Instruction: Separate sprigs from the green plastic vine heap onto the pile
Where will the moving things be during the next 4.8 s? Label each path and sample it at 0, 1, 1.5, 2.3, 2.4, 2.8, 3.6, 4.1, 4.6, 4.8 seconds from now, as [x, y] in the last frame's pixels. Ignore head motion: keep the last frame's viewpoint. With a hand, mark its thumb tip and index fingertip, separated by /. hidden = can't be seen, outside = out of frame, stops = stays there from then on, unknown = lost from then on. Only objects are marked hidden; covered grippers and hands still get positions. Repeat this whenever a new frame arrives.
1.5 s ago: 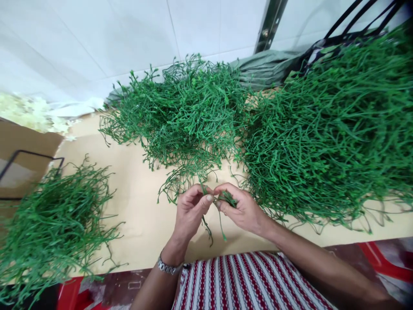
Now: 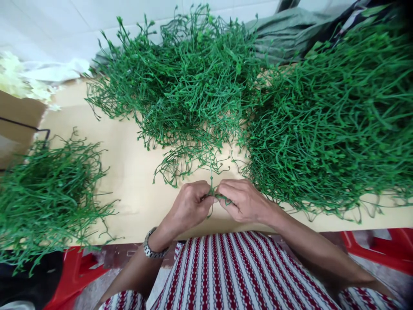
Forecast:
green plastic vine sprig: [212, 193] [204, 193] [204, 194] [203, 192] [202, 191] [206, 192] [209, 202] [207, 202] [207, 206] [206, 218]
small bunch of green sprig pieces: [225, 200] [225, 190] [222, 197] [229, 193] [227, 193] [224, 199] [226, 198] [226, 201] [222, 208] [223, 217]
left hand: [212, 198]/[208, 207] [206, 191]/[213, 192] [206, 184]/[206, 194] [206, 211]/[195, 226] [207, 216]/[203, 227] [202, 219]/[207, 212] [199, 202]/[201, 206] [212, 201]/[215, 198] [210, 202]/[213, 209] [213, 218]/[208, 229]
right hand: [223, 198]/[224, 204] [210, 197]/[213, 200] [209, 201]/[212, 207] [216, 193]/[210, 186] [214, 194]/[208, 191] [215, 200]/[212, 202] [226, 194]/[210, 193] [225, 199]/[217, 202] [231, 202]/[220, 208] [232, 212]/[227, 221]

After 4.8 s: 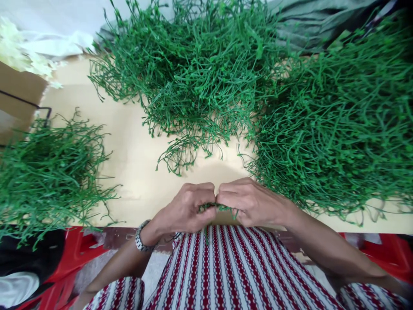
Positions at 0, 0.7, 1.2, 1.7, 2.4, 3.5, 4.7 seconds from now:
green plastic vine sprig: [209, 208] [207, 191] [209, 200] [210, 209] [212, 221] [206, 192] [209, 196]
small bunch of green sprig pieces: [226, 208] [233, 184] [234, 194] [238, 201] [250, 204] [230, 188] [244, 179]
left hand: [217, 209]/[211, 219] [218, 187]/[208, 189] [223, 200]/[223, 202] [220, 202]/[221, 209] [220, 209]/[223, 217] [218, 188]/[218, 183] [222, 197]/[221, 201]
right hand: [236, 204]/[230, 213] [217, 187]/[211, 184] [224, 196]/[223, 196] [223, 203]/[226, 206] [243, 219]/[245, 222] [220, 190]/[218, 190] [230, 182]/[230, 189]

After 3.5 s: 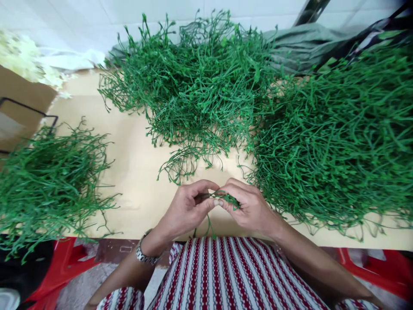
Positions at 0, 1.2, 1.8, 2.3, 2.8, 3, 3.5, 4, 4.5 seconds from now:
green plastic vine sprig: [208, 203] [211, 208] [220, 210] [233, 223] [235, 226] [235, 220] [229, 189] [235, 195] [238, 218]
small bunch of green sprig pieces: [231, 201] [245, 192] [234, 197] [233, 202] [236, 204] [240, 199] [241, 191] [247, 194] [275, 211]
left hand: [220, 200]/[220, 194] [223, 210]/[222, 213] [223, 209]/[225, 211] [230, 224]/[228, 229] [234, 228]/[233, 234] [232, 217]/[233, 219] [225, 192]/[221, 197] [225, 196]/[221, 206] [245, 210]/[235, 220]
right hand: [221, 202]/[219, 202] [232, 194]/[231, 201] [235, 210]/[226, 205] [232, 216]/[225, 211] [236, 226]/[229, 216] [227, 214]/[228, 209] [232, 195]/[235, 201] [232, 208]/[239, 210] [272, 223]/[256, 227]

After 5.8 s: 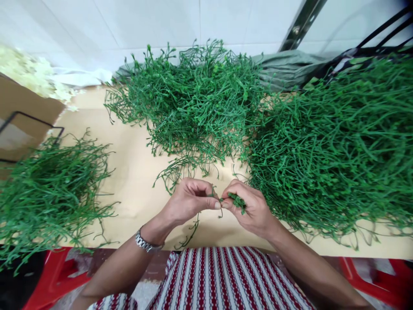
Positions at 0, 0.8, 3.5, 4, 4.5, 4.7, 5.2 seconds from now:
green plastic vine sprig: [208, 205] [200, 199] hidden hidden hidden hidden hidden
small bunch of green sprig pieces: [237, 201] [229, 193] outside hidden hidden hidden hidden
curly green plastic sprig: [174, 173] [174, 173] [174, 173] [174, 173] [174, 173] [176, 167] [180, 194]
left hand: [226, 208]/[212, 207] [218, 199]/[219, 197] unknown
right hand: [223, 200]/[226, 203] [217, 192]/[213, 194] outside outside [290, 184]/[279, 180] [225, 198]/[223, 199] [203, 179]/[202, 182]

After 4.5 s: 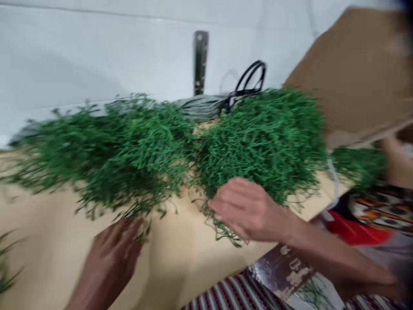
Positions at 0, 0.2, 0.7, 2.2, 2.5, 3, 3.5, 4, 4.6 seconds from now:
branched green plastic sprig: hidden hidden [144, 233] [169, 234] [168, 218] [177, 239] [169, 270] [170, 256] [155, 249]
curly green plastic sprig: [132, 220] [124, 227] [133, 262] [133, 292] [126, 267] outside stops
right hand: [219, 207]/[214, 204] [184, 240]/[183, 241] [160, 226]/[160, 230] [173, 217]/[172, 218] [175, 214]/[180, 202] [188, 234]/[185, 233] [177, 225]/[173, 232] [171, 225]/[177, 224] [183, 206]/[179, 199]

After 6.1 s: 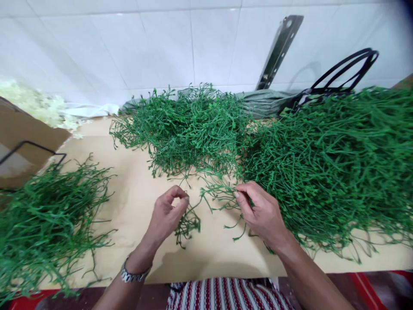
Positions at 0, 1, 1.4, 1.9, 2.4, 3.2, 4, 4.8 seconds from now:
branched green plastic sprig: [223, 196] [217, 201] [219, 204] [221, 214] [220, 216] [216, 214] [211, 220] [211, 232]
curly green plastic sprig: [187, 224] [156, 232] stops
left hand: [189, 198]/[187, 203] [208, 195]/[212, 200] [207, 204]/[215, 202] [219, 209]/[222, 216] [221, 216]/[225, 217] [221, 212]/[223, 215] [214, 213]/[214, 225] [223, 225]/[218, 243]
right hand: [238, 192]/[233, 193] [227, 200]/[223, 195] [233, 209]/[228, 205] [229, 218]/[227, 214] [228, 217]/[228, 220] [222, 214]/[220, 210] [215, 219]/[220, 224] [225, 227]/[232, 240]

